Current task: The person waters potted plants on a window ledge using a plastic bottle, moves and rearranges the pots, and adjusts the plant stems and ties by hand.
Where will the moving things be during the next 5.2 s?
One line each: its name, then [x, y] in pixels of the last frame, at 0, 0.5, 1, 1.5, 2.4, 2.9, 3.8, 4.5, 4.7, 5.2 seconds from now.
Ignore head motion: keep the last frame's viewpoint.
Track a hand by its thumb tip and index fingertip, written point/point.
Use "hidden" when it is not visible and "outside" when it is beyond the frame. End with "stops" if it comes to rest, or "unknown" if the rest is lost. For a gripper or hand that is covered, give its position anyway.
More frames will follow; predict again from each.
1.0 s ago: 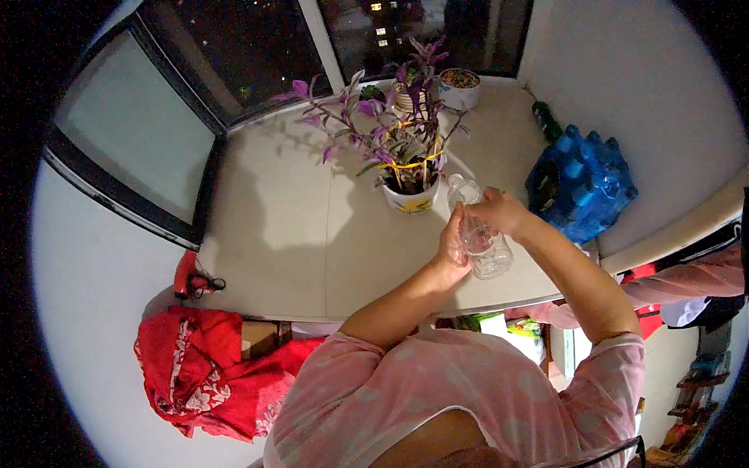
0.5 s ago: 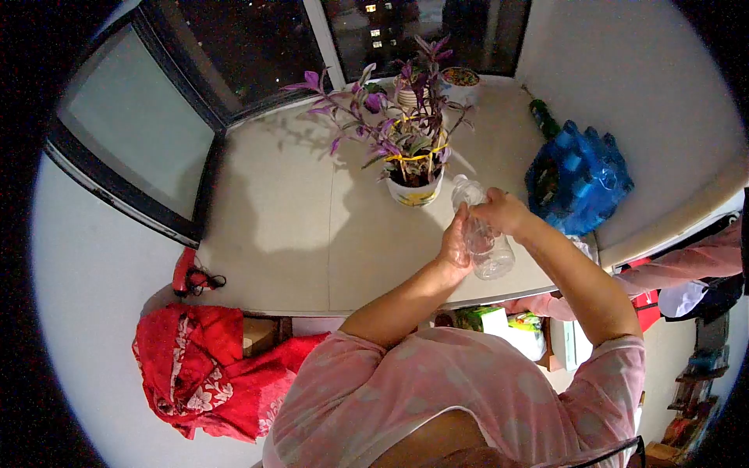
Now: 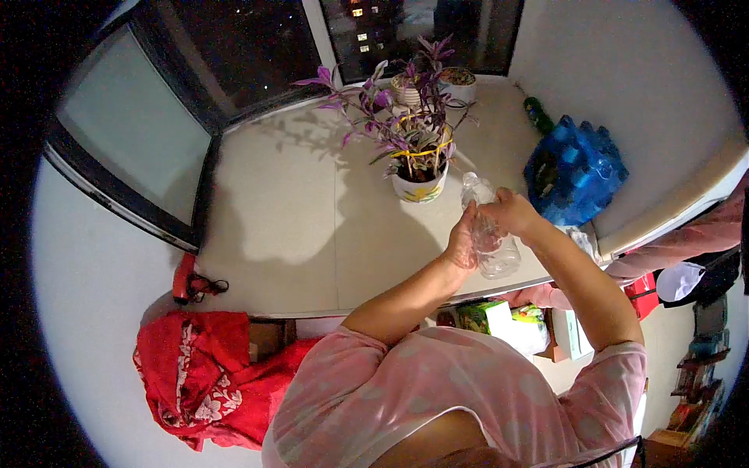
clear plastic bottle with white cap: [489, 228] [470, 244] [444, 250] [458, 251] [499, 194] [513, 173] [509, 168] stops
purple plant with yellow ties in white and yellow pot: [419, 172] [419, 172] [419, 172] [419, 172] [419, 172] [419, 172] [419, 172] [419, 155] [412, 132] [407, 123]
left hand: [471, 199]/[495, 211] [452, 215]/[479, 229] [420, 218]/[453, 227] [436, 219]/[468, 230] [504, 191]/[499, 176] [461, 200]/[459, 196] [409, 176]/[393, 182] [400, 159]/[392, 166] [391, 135]/[385, 145] [389, 127]/[383, 138]
right hand: [483, 210]/[492, 207] [466, 224]/[481, 223] [429, 228]/[455, 224] [452, 228]/[469, 227] [494, 206]/[504, 184] [504, 183]/[525, 167] [454, 175]/[457, 170] [435, 156]/[445, 153] [427, 137]/[440, 134] [419, 127]/[434, 128]

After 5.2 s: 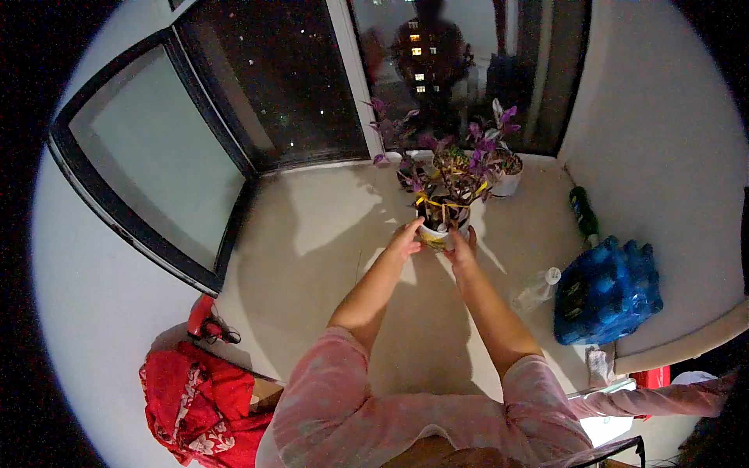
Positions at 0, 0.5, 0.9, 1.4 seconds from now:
left hand: [421, 219]/[415, 224] [424, 217]/[417, 223] [436, 275]/[433, 276] [505, 340]/[501, 355]
right hand: [452, 228]/[469, 226] [454, 227]/[471, 226] [467, 280]/[472, 273] [555, 375]/[544, 385]

